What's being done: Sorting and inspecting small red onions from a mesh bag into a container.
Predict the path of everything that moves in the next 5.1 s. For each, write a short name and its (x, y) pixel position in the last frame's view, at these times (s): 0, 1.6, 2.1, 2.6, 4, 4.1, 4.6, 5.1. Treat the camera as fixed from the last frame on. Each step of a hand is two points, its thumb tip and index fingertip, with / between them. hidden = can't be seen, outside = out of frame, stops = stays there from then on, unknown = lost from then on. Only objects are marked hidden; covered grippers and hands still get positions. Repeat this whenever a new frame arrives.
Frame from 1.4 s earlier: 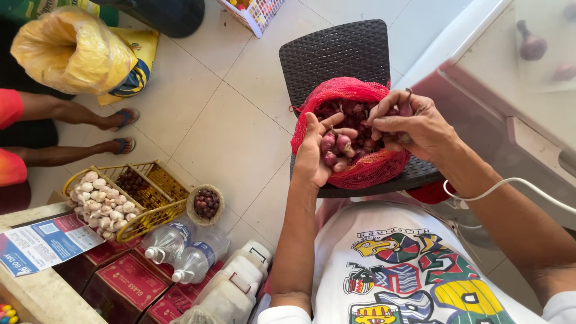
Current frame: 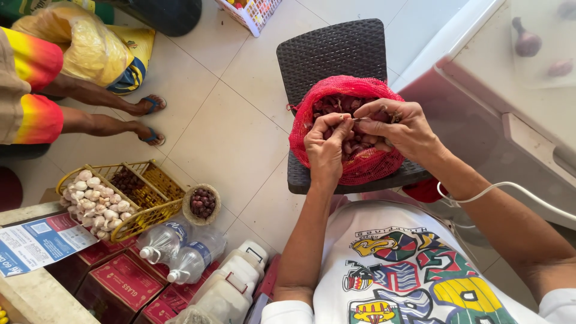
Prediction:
handful of small red onions: (331, 133) (427, 89) outside hidden hidden hidden hidden hidden
left hand: (348, 117)/(345, 116) (439, 100)/(440, 61) outside (436, 0)/outside (315, 130)/(320, 115) (319, 127)/(320, 116) (299, 116)/(301, 112) (307, 117)/(310, 105)

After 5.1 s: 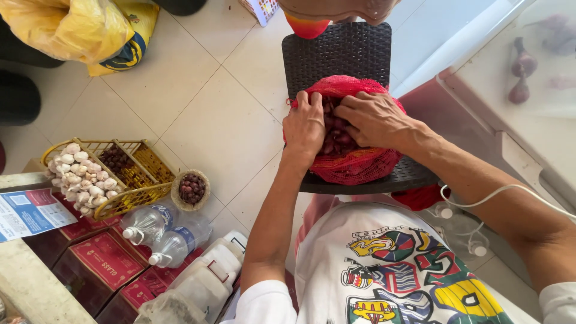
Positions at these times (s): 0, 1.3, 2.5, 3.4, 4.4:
handful of small red onions: hidden (361, 113) hidden (354, 103) hidden
handful of small red onions: hidden hidden (296, 123) (304, 113) hidden
left hand: (311, 115)/(316, 103) (327, 119)/(330, 112) (294, 103)/(293, 106) (313, 107)/(308, 86) (306, 125)/(321, 116)
right hand: (350, 128)/(342, 114) (369, 105)/(355, 89) (347, 108)/(336, 104) (349, 93)/(344, 88) (347, 124)/(344, 116)

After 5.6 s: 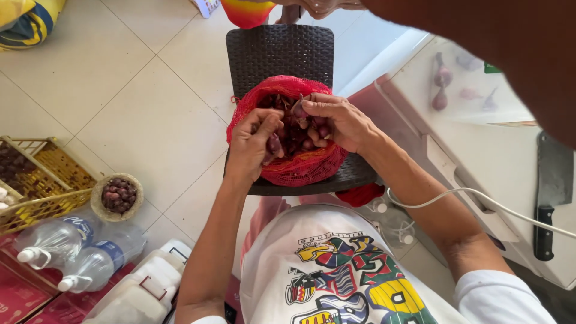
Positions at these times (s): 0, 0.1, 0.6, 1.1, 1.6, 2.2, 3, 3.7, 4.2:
handful of small red onions: (313, 124) (310, 125) (317, 125) (309, 129) (314, 129) (315, 132) (307, 133) (327, 132) (336, 131)
handful of small red onions: (273, 144) (281, 145) (275, 142) (279, 145) (277, 147) (282, 140) (288, 132) (286, 130) hidden
left hand: (275, 115)/(278, 114) (289, 121)/(289, 106) (281, 123)/(279, 113) (290, 128)/(287, 124) (288, 128)/(286, 119) (302, 140)/(302, 136) (277, 110)/(279, 110) (270, 104)/(274, 102) (289, 135)/(288, 98)
right hand: (306, 104)/(302, 109) (304, 109)/(298, 110) (308, 120)/(302, 113) (293, 122)/(293, 117) (317, 95)/(303, 102) (304, 127)/(299, 111) (280, 153)/(290, 113) (312, 149)/(315, 124) (329, 129)/(325, 106)

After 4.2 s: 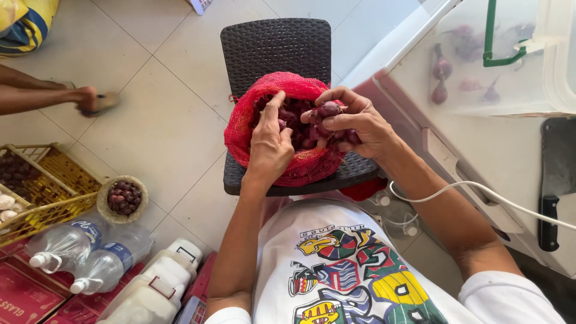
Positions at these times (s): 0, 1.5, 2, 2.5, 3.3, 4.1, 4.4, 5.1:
red mesh bag of onions: (284, 130) (284, 130) (284, 130) (284, 130) (305, 130) (285, 129) stops
handful of small red onions: (333, 121) hidden (466, 73) stops
handful of small red onions: hidden (276, 138) (298, 128) (304, 108) hidden hidden hidden hidden
left hand: (286, 128)/(283, 91) (270, 114)/(282, 112) (283, 98)/(314, 94) (279, 91)/(315, 90) (277, 113)/(278, 98) (255, 130)/(263, 122) (262, 128)/(267, 119) (270, 130)/(269, 116)
right hand: (326, 120)/(320, 97) (564, 41)/(565, 34) (336, 130)/(325, 113) (326, 117)/(306, 120) (463, 84)/(470, 73) (314, 136)/(305, 126) (310, 120)/(303, 115) (302, 130)/(294, 116)

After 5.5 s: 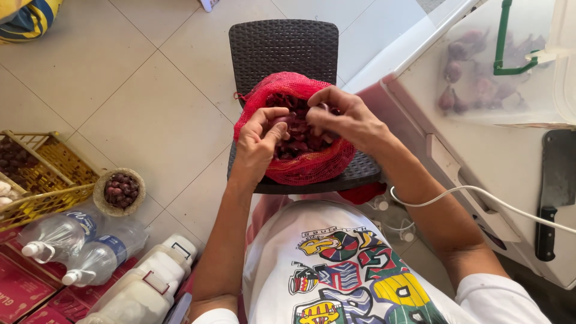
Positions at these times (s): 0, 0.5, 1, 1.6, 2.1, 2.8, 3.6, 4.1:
red mesh bag of onions: (295, 130) (295, 130) (295, 130) (295, 130) (295, 127) (295, 126) (305, 123) (305, 123)
handful of small red onions: hidden hidden hidden hidden hidden hidden (283, 107) (287, 127)
left hand: (285, 124)/(286, 113) (280, 121)/(277, 119) (299, 119)/(300, 114) (277, 124)/(282, 116) (261, 108)/(276, 100) (273, 91)/(276, 92) (283, 95)/(280, 99) (287, 101)/(292, 104)
right hand: (312, 116)/(309, 102) (336, 129)/(307, 98) (312, 106)/(308, 96) (314, 124)/(313, 120) (297, 99)/(295, 93) (301, 93)/(311, 96) (315, 92)/(312, 87) (318, 114)/(311, 107)

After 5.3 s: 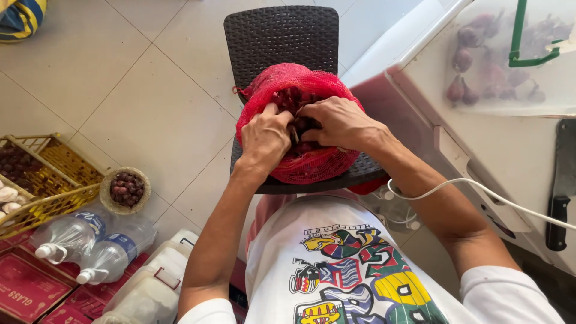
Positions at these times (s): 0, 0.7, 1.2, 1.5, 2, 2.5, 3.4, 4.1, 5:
red mesh bag of onions: (300, 124) (300, 124) (300, 124) (300, 124) (300, 124) (300, 124) (291, 121) (286, 129) (283, 131)
handful of small red onions: hidden (344, 120) (344, 115) (342, 115) (560, 75) outside hidden (478, 68) (478, 68)
handful of small red onions: hidden (285, 127) (290, 132) (294, 118) (528, 49) outside hidden hidden hidden
left hand: (283, 124)/(291, 122) (303, 119)/(291, 96) (279, 95)/(302, 103) (297, 124)/(299, 95) (524, 84)/outside outside (247, 128)/(249, 111) (250, 122)/(256, 113) (245, 136)/(245, 131)
right hand: (304, 136)/(306, 123) (337, 91)/(327, 100) (361, 70)/(330, 92) (362, 96)/(333, 88) outside outside (478, 49)/(473, 50) (294, 120)/(277, 111) (282, 128)/(261, 112)

